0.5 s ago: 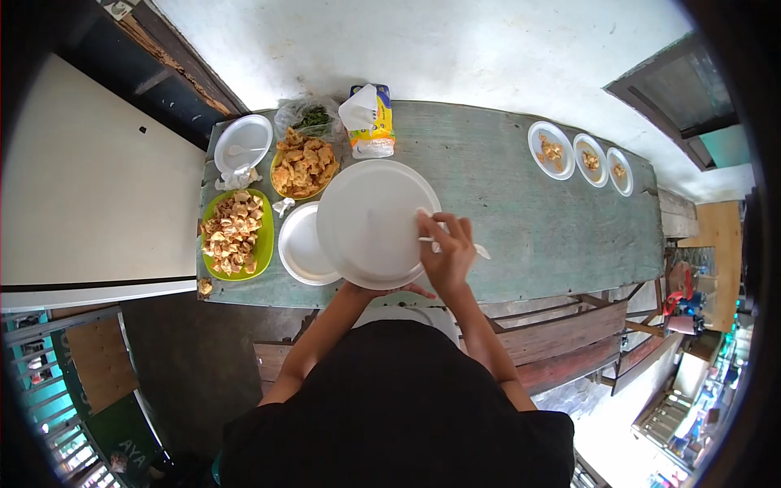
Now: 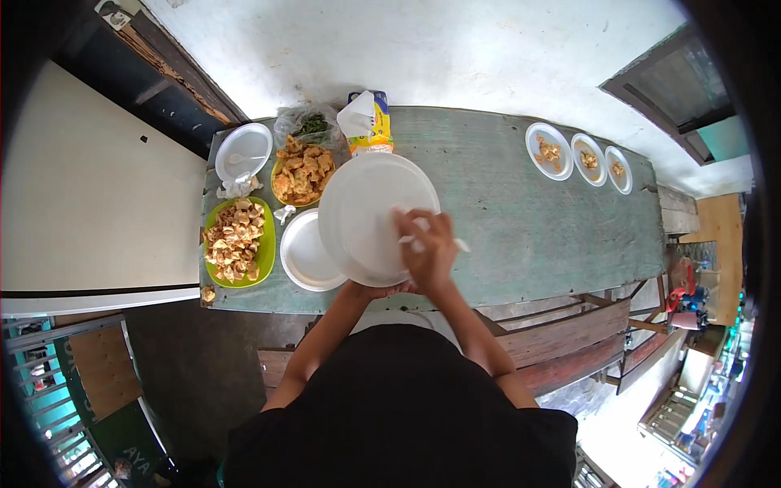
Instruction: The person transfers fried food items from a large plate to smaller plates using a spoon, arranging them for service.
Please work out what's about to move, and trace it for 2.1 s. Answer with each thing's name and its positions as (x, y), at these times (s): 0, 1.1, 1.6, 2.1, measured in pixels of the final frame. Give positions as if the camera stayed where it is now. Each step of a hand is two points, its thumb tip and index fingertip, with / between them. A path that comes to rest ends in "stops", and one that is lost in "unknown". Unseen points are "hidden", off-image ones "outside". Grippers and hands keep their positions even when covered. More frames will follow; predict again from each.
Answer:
white disposable plate: (378, 220) (376, 210) (402, 224) (397, 181)
white plastic spoon: (437, 240) (433, 260) (433, 225) (453, 272)
left hand: (372, 233)/(408, 235) (366, 220)/(407, 223) (387, 214)/(428, 216) (390, 224)/(424, 228)
right hand: (409, 244)/(396, 219) (382, 281)/(366, 263) (386, 226)/(374, 213) (425, 266)/(415, 252)

